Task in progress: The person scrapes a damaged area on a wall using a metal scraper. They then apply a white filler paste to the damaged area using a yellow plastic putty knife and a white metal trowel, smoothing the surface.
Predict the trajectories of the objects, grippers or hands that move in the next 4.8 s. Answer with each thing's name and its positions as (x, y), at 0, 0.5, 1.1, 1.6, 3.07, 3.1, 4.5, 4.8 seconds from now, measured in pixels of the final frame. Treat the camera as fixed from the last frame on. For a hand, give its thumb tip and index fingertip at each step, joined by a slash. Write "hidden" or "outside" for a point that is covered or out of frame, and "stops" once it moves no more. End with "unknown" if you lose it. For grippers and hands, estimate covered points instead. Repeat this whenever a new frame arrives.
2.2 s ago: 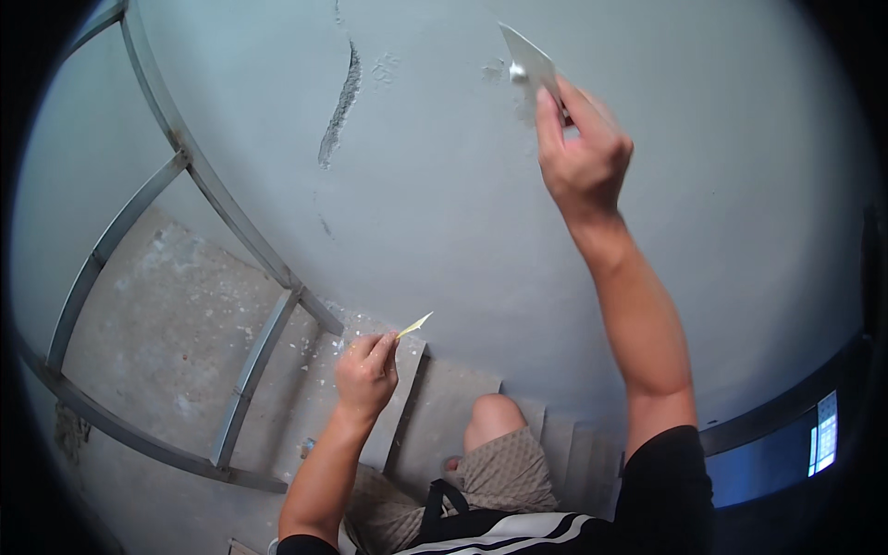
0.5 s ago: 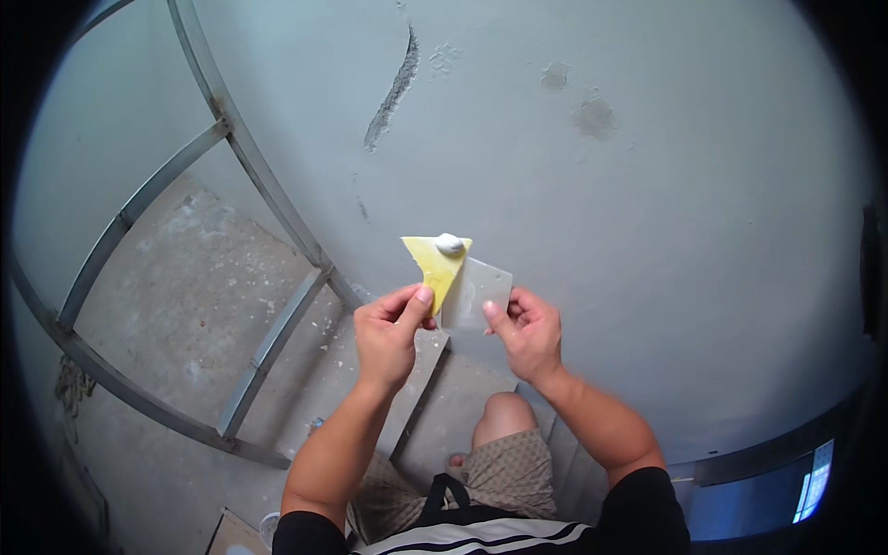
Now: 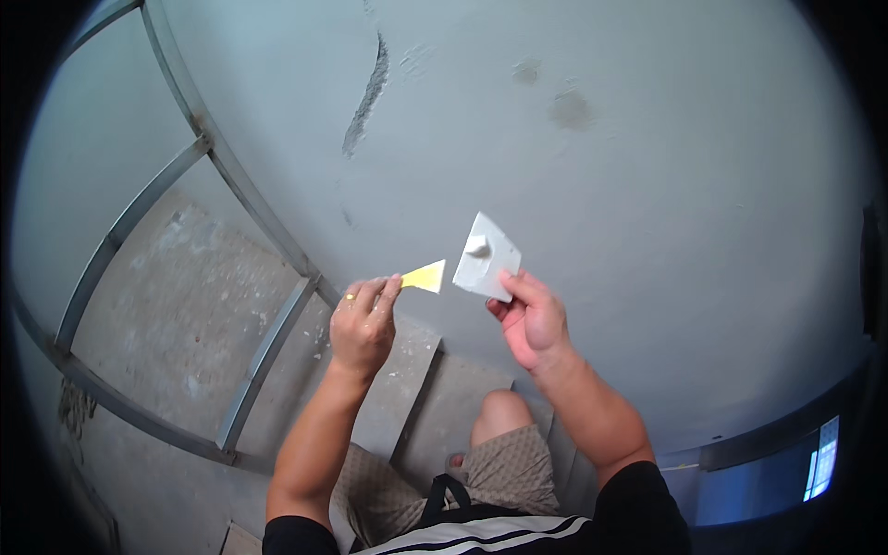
white wide scraper blade: (487, 259) (521, 59) (511, 88) (469, 275) (418, 319) (420, 314) (355, 221) (350, 258)
yellow plastic putty knife: (422, 277) (440, 322) (436, 323) (413, 335) (359, 341) (352, 342) (336, 289) (331, 291)
left hand: (390, 295)/(396, 277) (422, 337)/(422, 330) (417, 340)/(417, 333) (406, 358)/(408, 355) (342, 355)/(343, 346) (340, 355)/(340, 347) (336, 306)/(342, 304) (330, 306)/(337, 305)
right hand: (508, 269)/(496, 265) (550, 87)/(543, 78) (528, 125)/(528, 130) (479, 287)/(478, 285) (434, 325)/(426, 321) (435, 319)/(428, 315) (366, 244)/(360, 229) (365, 268)/(366, 261)

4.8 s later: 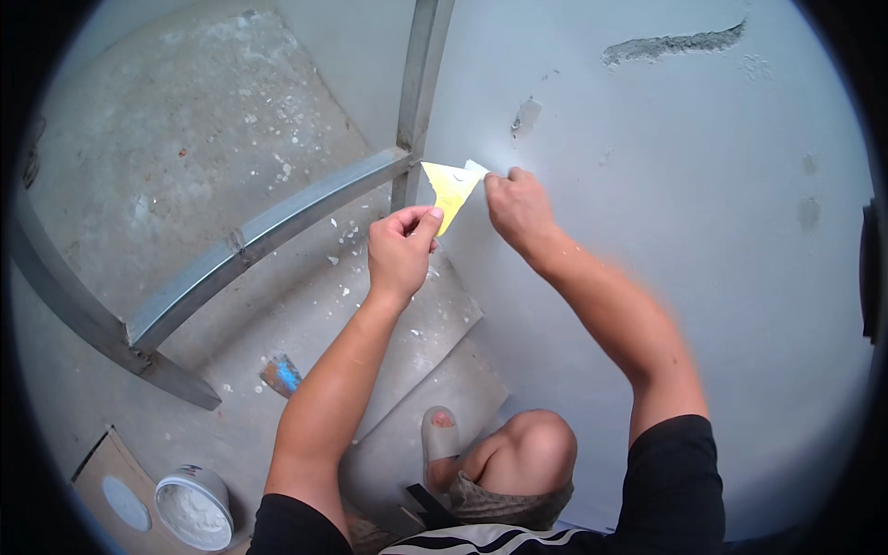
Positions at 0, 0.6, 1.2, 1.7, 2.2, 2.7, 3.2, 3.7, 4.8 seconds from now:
white wide scraper blade: (477, 169) (493, 184) (482, 214) (514, 109) (511, 137) (512, 154) (508, 136) (537, 83) (522, 173)
yellow plastic putty knife: (450, 191) (450, 220) (443, 211) (435, 216) (429, 216) (429, 214) stops
left hand: (437, 209)/(440, 215) (435, 232)/(439, 239) (412, 231)/(420, 215) (417, 231)/(416, 227) stops
right hand: (491, 192)/(494, 185) (500, 198)/(494, 202) (497, 220)/(489, 224) (528, 136)/(521, 122) (511, 170)/(514, 156) (510, 191)/(516, 184) (528, 139)/(525, 142) (560, 86)/(555, 88) (521, 200)/(524, 199)

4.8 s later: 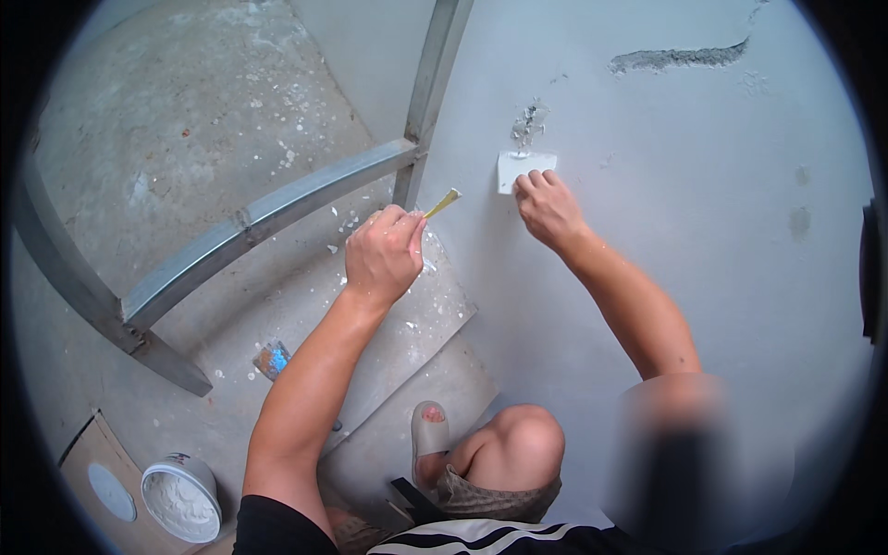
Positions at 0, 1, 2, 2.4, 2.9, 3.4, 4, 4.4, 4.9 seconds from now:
white wide scraper blade: (524, 169) (521, 122) (556, 91) (495, 191) (445, 250) (461, 247) (463, 226) (462, 221) (484, 222)
yellow plastic putty knife: (441, 204) (444, 203) (434, 201) (435, 218) (419, 229) (401, 213) (415, 231) (420, 256) (407, 215)
left hand: (418, 222)/(418, 218) (423, 222)/(423, 218) (413, 222)/(414, 217) (419, 237)/(416, 243) (407, 244)/(407, 250) (392, 236)/(384, 233) (402, 245)/(399, 239) (410, 255)/(410, 251) (394, 236)/(391, 237)
right hand: (522, 196)/(525, 195) (542, 119)/(536, 117) (573, 90)/(572, 92) (505, 201)/(510, 200) (455, 260)/(454, 253) (485, 258)/(487, 254) (478, 233)/(475, 235) (478, 221)/(477, 227) (499, 232)/(497, 231)

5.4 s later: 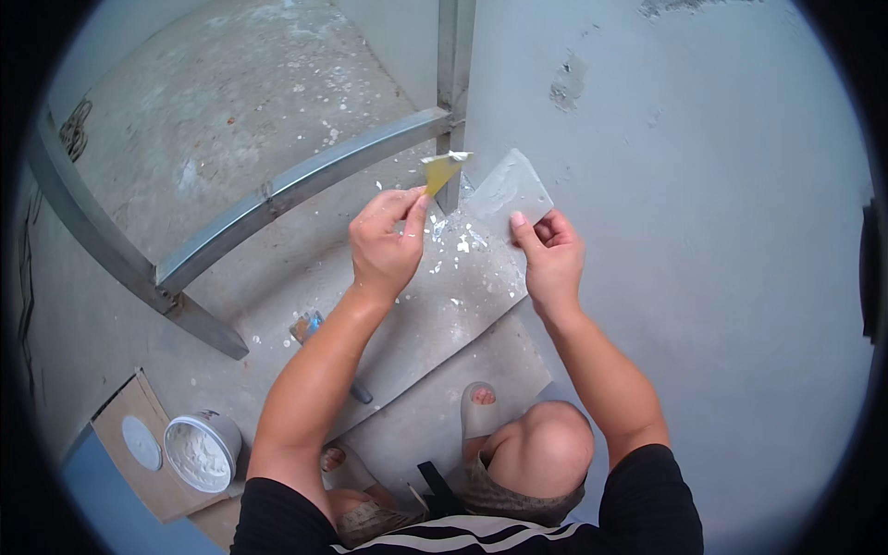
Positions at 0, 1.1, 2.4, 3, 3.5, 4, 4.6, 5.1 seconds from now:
white wide scraper blade: (509, 196) (484, 259) (485, 229) (534, 178) (547, 47) (562, 88) (519, 152) (509, 163)
yellow plastic putty knife: (440, 172) (439, 174) (450, 181) (445, 194) (449, 187) (438, 188) (436, 179) (458, 198)
left hand: (422, 198)/(417, 190) (423, 196)/(425, 197) (429, 202)/(431, 202) (412, 209)/(421, 195) (424, 201)/(426, 192) (416, 201)/(418, 194) (413, 198)/(414, 193) (436, 208)/(442, 216)
right hand: (522, 217)/(525, 208) (511, 263)/(512, 254) (498, 234)/(494, 230) (550, 183)/(541, 182) (570, 69)/(568, 66) (565, 125)/(571, 131) (538, 176)/(543, 171) (516, 180)/(516, 179)

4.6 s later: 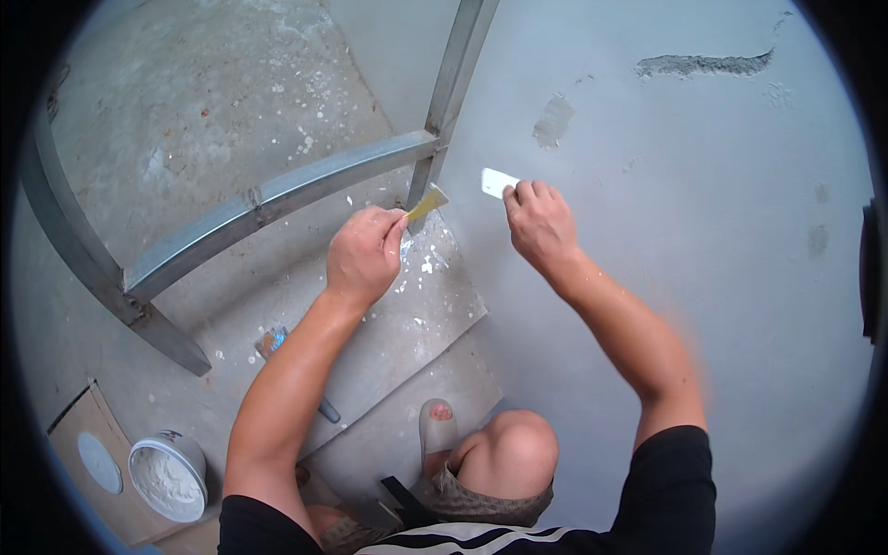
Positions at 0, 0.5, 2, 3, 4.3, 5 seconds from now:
white wide scraper blade: (501, 185) (493, 194) (546, 105) (497, 181) (564, 111) (541, 142)
yellow plastic putty knife: (426, 204) (444, 224) (431, 219) (432, 204) (438, 222) (439, 226)
left hand: (402, 221)/(402, 216) (424, 233)/(426, 240) (410, 229)/(411, 221) (413, 226)/(413, 224) (415, 234)/(416, 226) (417, 237)/(417, 230)
right hand: (516, 208)/(520, 204) (499, 212)/(497, 210) (545, 127)/(548, 128) (502, 200)/(507, 197) (582, 115)/(579, 108) (537, 170)/(537, 148)

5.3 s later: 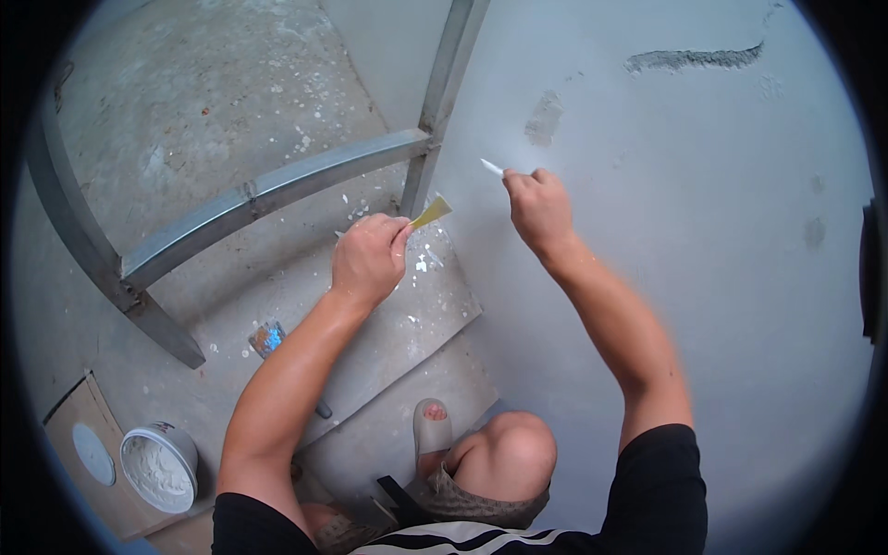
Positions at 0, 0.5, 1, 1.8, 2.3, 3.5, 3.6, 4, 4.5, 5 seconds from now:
white wide scraper blade: (495, 169) (486, 184) (471, 213) (528, 90) (525, 128) (492, 187) (482, 201) (477, 224) (539, 77) (564, 73)
left hand: (407, 228)/(405, 222) (420, 221)/(425, 229) (398, 225)/(408, 209) (405, 228)/(406, 222) (414, 222)/(413, 216) (423, 228)/(427, 234) (416, 222)/(420, 228) (408, 227)/(415, 218) stops
right hand: (512, 185)/(512, 175) (486, 202)/(487, 200) (486, 214)/(476, 218) (538, 112)/(539, 108) (516, 156)/(520, 139) (502, 198)/(497, 200) (487, 216)/(483, 216) (497, 222)/(485, 228) (564, 100)/(560, 98) (566, 94)/(565, 79)

